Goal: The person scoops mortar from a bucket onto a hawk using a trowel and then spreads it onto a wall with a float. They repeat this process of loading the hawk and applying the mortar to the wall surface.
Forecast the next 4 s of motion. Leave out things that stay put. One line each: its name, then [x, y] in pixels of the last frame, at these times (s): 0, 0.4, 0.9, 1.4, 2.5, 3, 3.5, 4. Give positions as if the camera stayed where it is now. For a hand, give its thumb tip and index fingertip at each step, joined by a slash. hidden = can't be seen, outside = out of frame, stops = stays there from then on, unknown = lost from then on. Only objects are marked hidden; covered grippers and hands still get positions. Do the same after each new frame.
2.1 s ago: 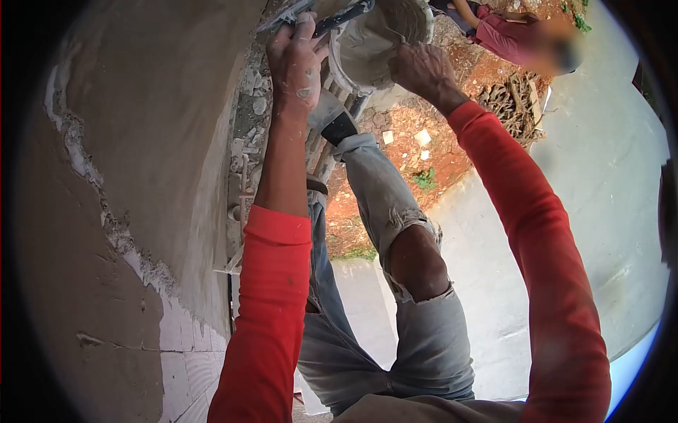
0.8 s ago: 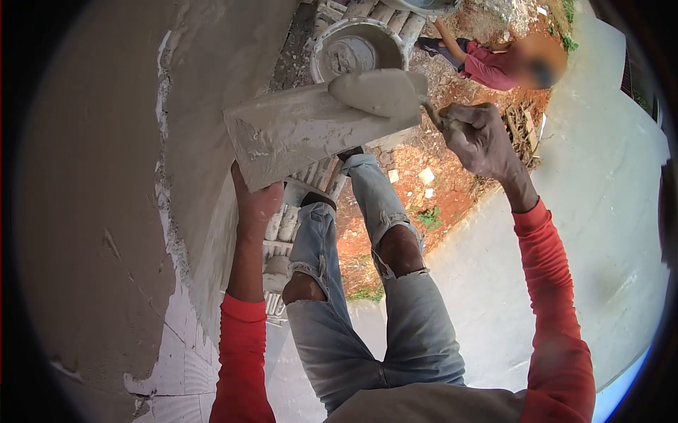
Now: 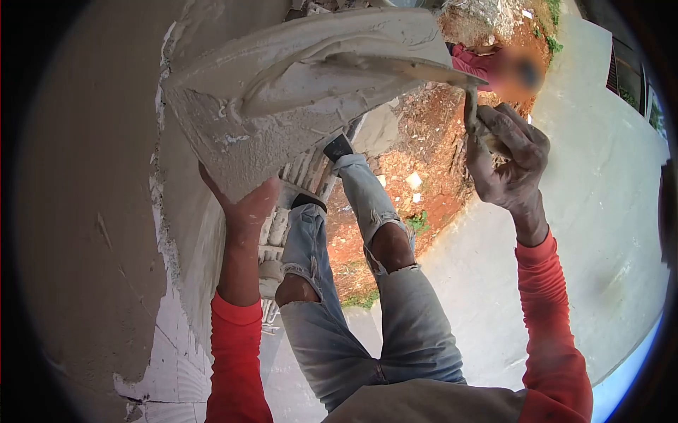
rectangular plastering float with black handle: [302, 95] [279, 98] [338, 190] hidden hidden hidden hidden hidden
rounded trowel with wooden handle: [424, 72] [410, 79] hidden hidden hidden hidden hidden hidden
left hand: [258, 161]/[243, 136] [227, 167]/[218, 149] [261, 321]/[248, 322] unknown
right hand: [480, 140]/[477, 114] [429, 97]/[413, 110] [415, 238]/[415, 207] unknown

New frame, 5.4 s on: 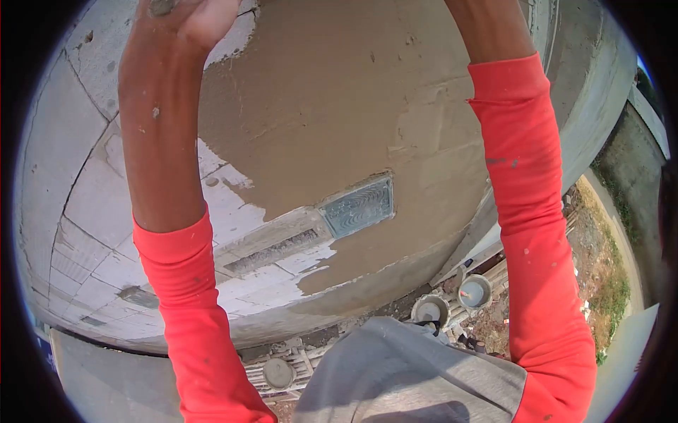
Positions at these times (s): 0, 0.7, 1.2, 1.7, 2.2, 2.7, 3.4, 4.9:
rectangular plastering float with black handle: hidden [381, 68] [425, 239] [432, 292] [413, 289] [419, 295] [421, 300] [422, 309]
rounded trowel with wooden handle: hidden hidden [433, 314] [432, 321] [432, 324] [438, 315] [432, 332] [434, 320]
left hand: outside [343, 79]/[353, 88] unknown
right hand: outside [406, 61]/[400, 75] unknown

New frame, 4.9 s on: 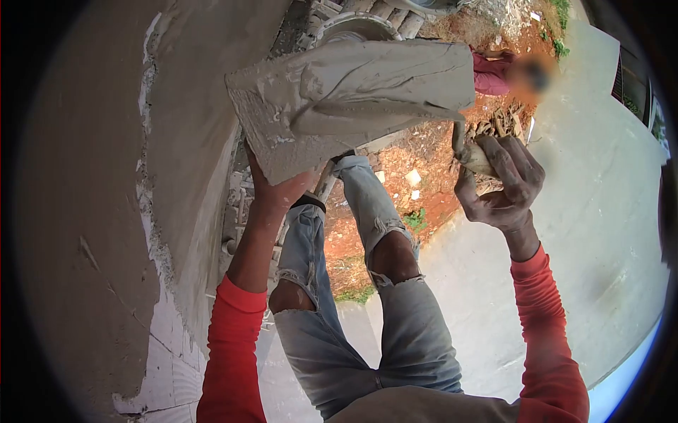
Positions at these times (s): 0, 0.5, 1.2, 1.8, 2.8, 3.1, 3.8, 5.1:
rectangular plastering float with black handle: [350, 100] [314, 102] [377, 291] hidden hidden hidden hidden hidden
rounded trowel with wooden handle: [413, 116] [488, 84] hidden hidden hidden hidden hidden hidden
left hand: [313, 147]/[290, 117] [266, 168]/[258, 144] [276, 383]/[261, 380] unknown
right hand: [472, 166]/[484, 133] [499, 164]/[489, 154] [431, 320]/[421, 300] unknown

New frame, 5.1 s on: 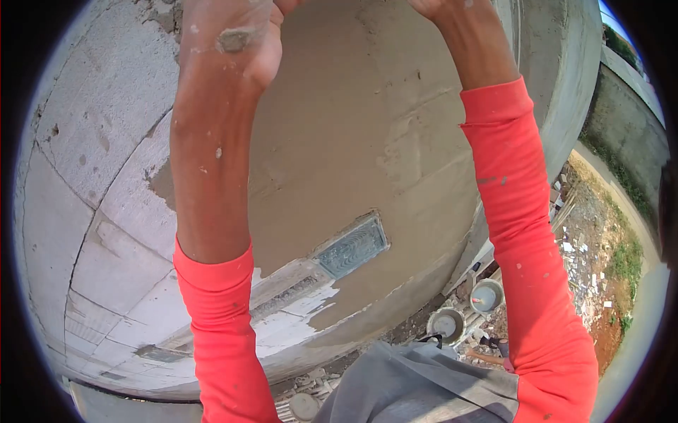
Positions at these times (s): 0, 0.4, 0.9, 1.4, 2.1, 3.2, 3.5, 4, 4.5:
rectangular plastering float with black handle: hidden hidden [359, 102] [317, 75] [226, 32] [304, 72] outside [391, 132] [442, 112]
left hand: outside outside [314, 119]/[323, 125] outside [393, 300]/[398, 277] [262, 316]/[273, 294] [151, 278]/[162, 270] [69, 246]/[66, 231] [72, 220]/[61, 216]
right hand: outside outside [380, 93]/[377, 115] outside [281, 30]/[312, 30] [353, 49]/[368, 67] outside [416, 137]/[421, 151] [453, 84]/[455, 94]

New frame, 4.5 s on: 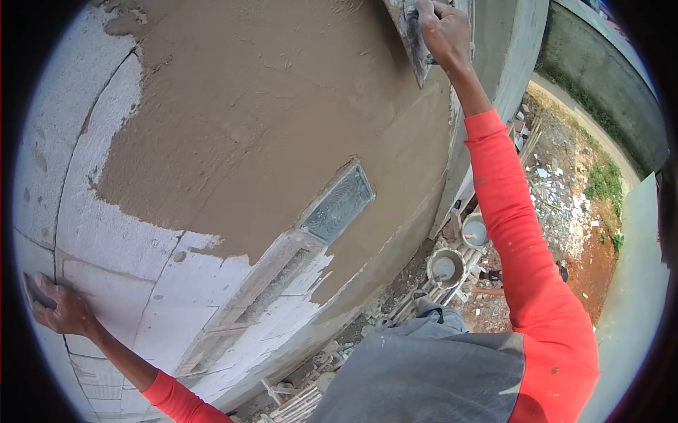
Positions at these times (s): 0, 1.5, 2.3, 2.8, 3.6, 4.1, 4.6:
rectangular plastering float with black handle: [410, 37] [293, 119] outside [101, 189] [242, 224] [439, 238] [417, 289]
right hand: [418, 7]/[421, 18] [306, 92]/[310, 125] outside [101, 159]/[123, 152] [258, 206]/[275, 204] [447, 226]/[432, 228] [430, 279]/[424, 286]

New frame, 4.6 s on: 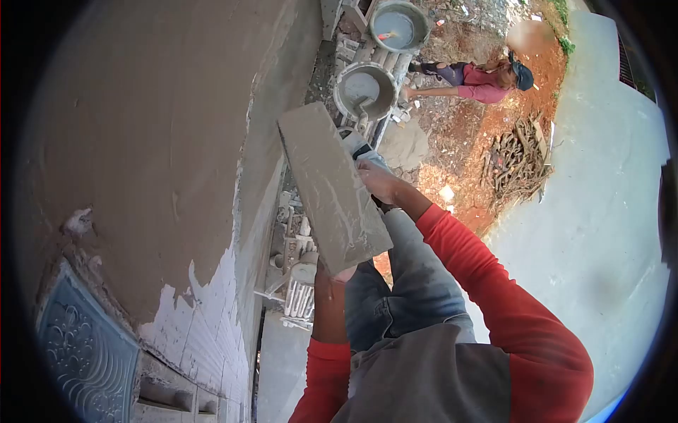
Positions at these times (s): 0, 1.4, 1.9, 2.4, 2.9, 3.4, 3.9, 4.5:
rectangular plastering float with black handle: [334, 188] [334, 79] [341, 77] [346, 80] [346, 85] [335, 81] [317, 116] [357, 122]
rounded trowel with wooden handle: [363, 110] [383, 78] [375, 105] [376, 104] [386, 99] [373, 107] [371, 104] [369, 126]
left hand: [314, 235]/[332, 219] [336, 82]/[340, 78] [339, 79]/[343, 75] [344, 77]/[347, 73] [354, 90]/[352, 80] [344, 88]/[342, 80] [319, 141]/[314, 133] [346, 150]/[349, 147]
right hand: [348, 167]/[342, 178] [396, 94]/[397, 91] [392, 118]/[392, 116] [391, 109]/[390, 102] [394, 98]/[397, 92] [385, 116]/[384, 114] [387, 119]/[387, 121] [365, 155]/[370, 152]

